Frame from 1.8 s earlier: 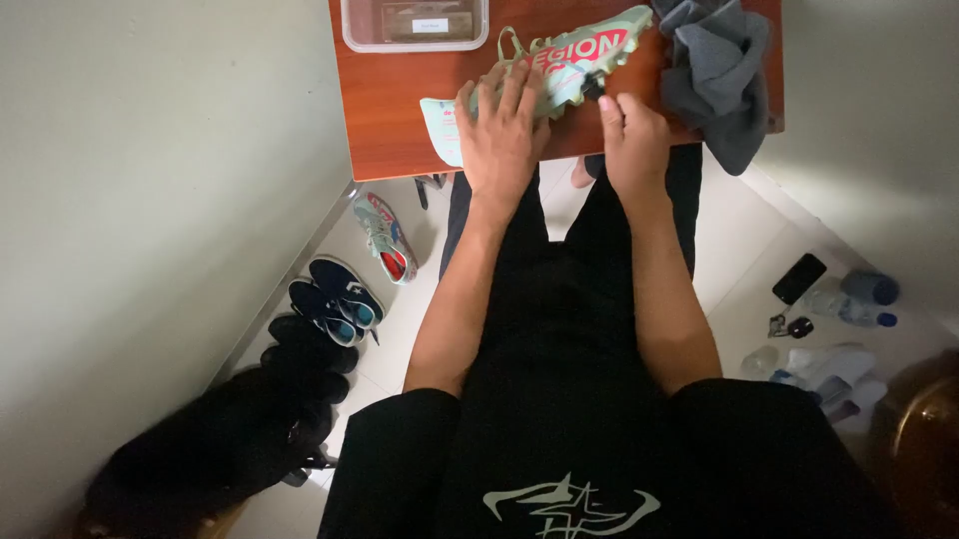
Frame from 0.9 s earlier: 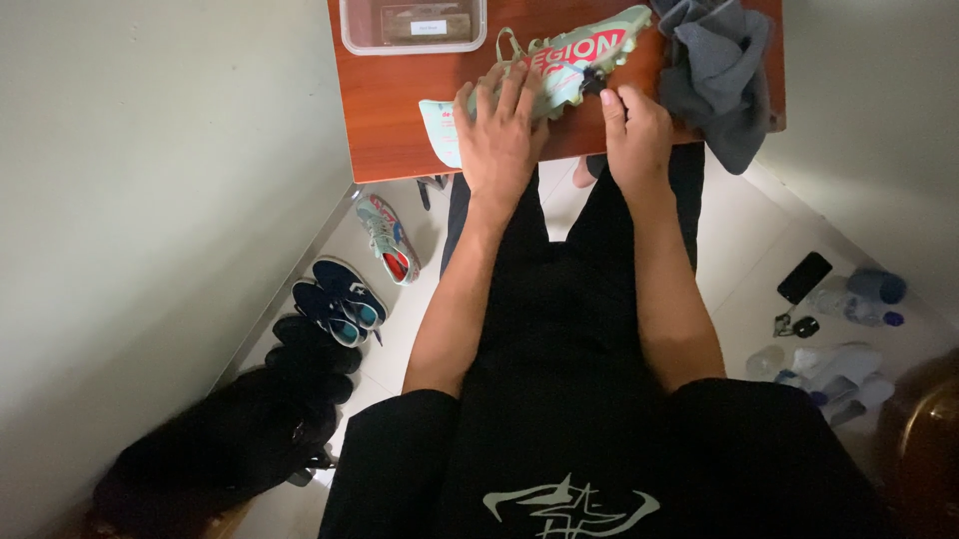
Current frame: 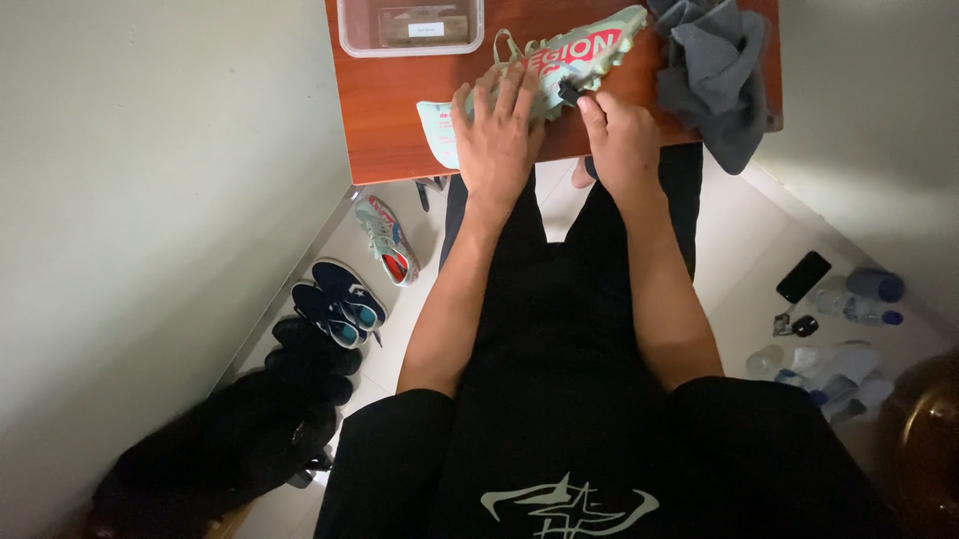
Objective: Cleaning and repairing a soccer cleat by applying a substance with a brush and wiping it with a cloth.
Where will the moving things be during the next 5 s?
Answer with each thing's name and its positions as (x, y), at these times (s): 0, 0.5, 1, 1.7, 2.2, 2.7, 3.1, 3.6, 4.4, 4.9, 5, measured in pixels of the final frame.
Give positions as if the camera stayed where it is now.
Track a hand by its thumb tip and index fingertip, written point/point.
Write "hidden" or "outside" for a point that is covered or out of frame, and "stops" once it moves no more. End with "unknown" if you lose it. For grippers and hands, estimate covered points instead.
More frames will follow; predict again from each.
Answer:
small black brush: (575, 97) (599, 80) (598, 83) (601, 83) (577, 102) (599, 87) (596, 93) (577, 101) (585, 90) (597, 81) (579, 96)
right hand: (585, 104)/(599, 124) (608, 87)/(614, 111) (605, 97)/(607, 93) (608, 94)/(616, 119) (587, 110)/(600, 139) (608, 96)/(609, 127) (601, 103)/(609, 132) (586, 109)/(601, 139) (593, 101)/(607, 123) (603, 94)/(607, 124) (588, 108)/(603, 135)

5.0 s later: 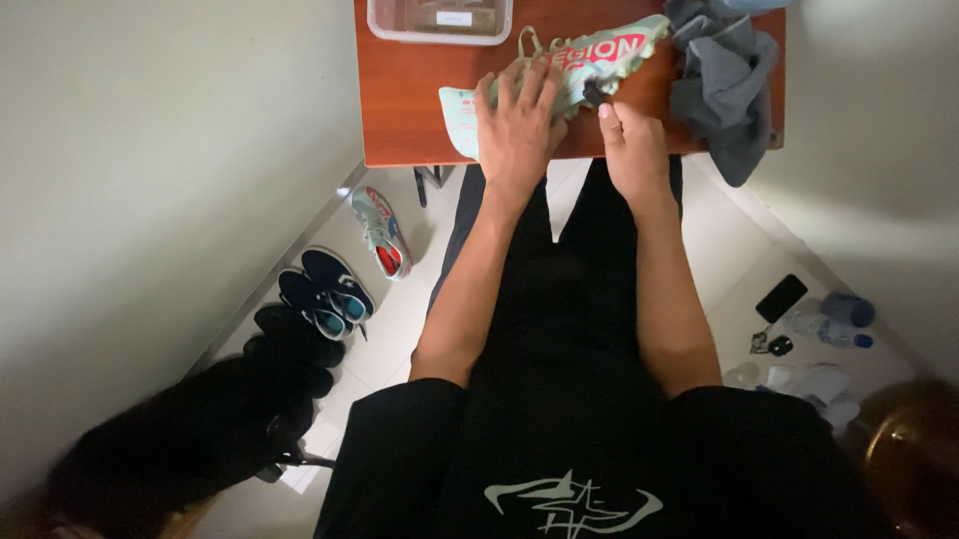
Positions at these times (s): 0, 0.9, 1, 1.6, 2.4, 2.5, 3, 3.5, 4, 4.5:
small black brush: (598, 99) (608, 87) (622, 79) (610, 90) (616, 87) (601, 98) (622, 83) (633, 77) (650, 67) (630, 78)
right hand: (606, 111)/(618, 139) (619, 93)/(629, 125) (631, 89)/(646, 115) (618, 99)/(628, 126) (622, 96)/(627, 126) (609, 106)/(612, 135) (630, 92)/(636, 123) (639, 90)/(632, 106) (659, 76)/(643, 93) (641, 84)/(632, 108)

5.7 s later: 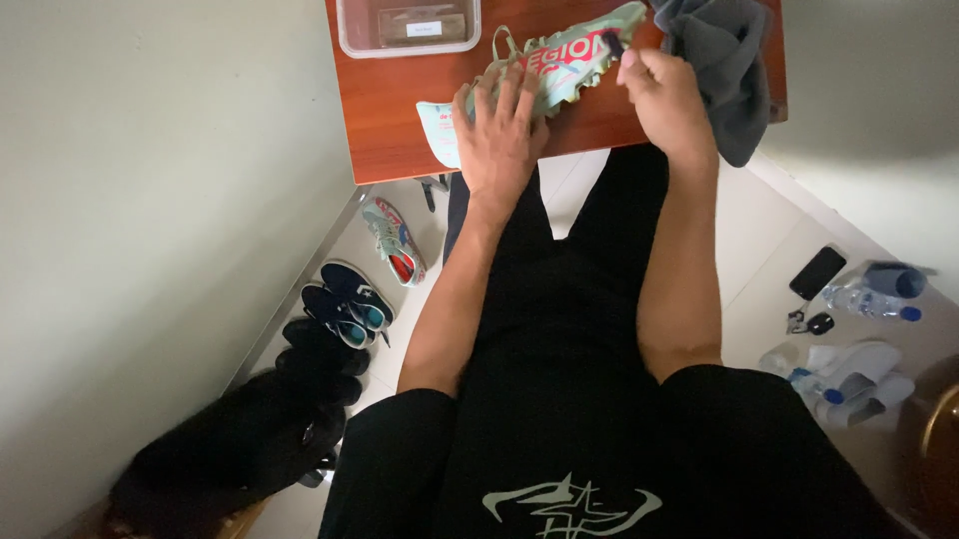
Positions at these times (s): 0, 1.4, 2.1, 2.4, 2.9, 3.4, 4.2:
small black brush: (619, 49) (607, 62) (606, 63) (620, 50) (614, 56) (627, 42) (657, 43)
right hand: (628, 55)/(620, 87) (619, 69)/(618, 102) (615, 69)/(613, 102) (629, 59)/(619, 89) (620, 60)/(613, 92) (634, 55)/(624, 81) (663, 55)/(649, 77)

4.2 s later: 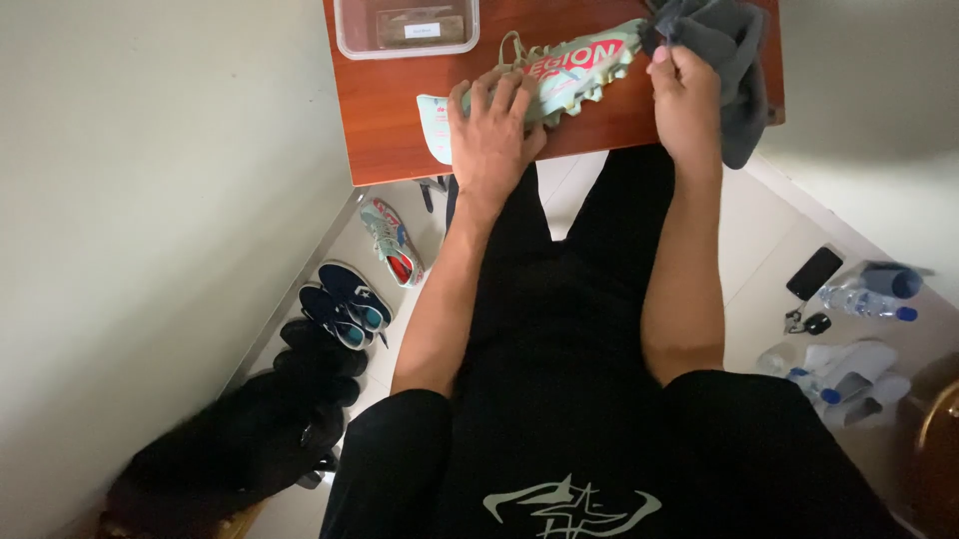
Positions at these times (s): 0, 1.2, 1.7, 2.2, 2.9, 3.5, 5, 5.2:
small black brush: (655, 42) (652, 40) (628, 58) (632, 54) (619, 63) (651, 38) (660, 36) (661, 31)
right hand: (661, 54)/(647, 76) (657, 50)/(646, 83) (635, 67)/(645, 99) (640, 57)/(636, 92) (627, 69)/(625, 104) (659, 43)/(645, 77) (666, 39)/(644, 73) (670, 37)/(647, 69)

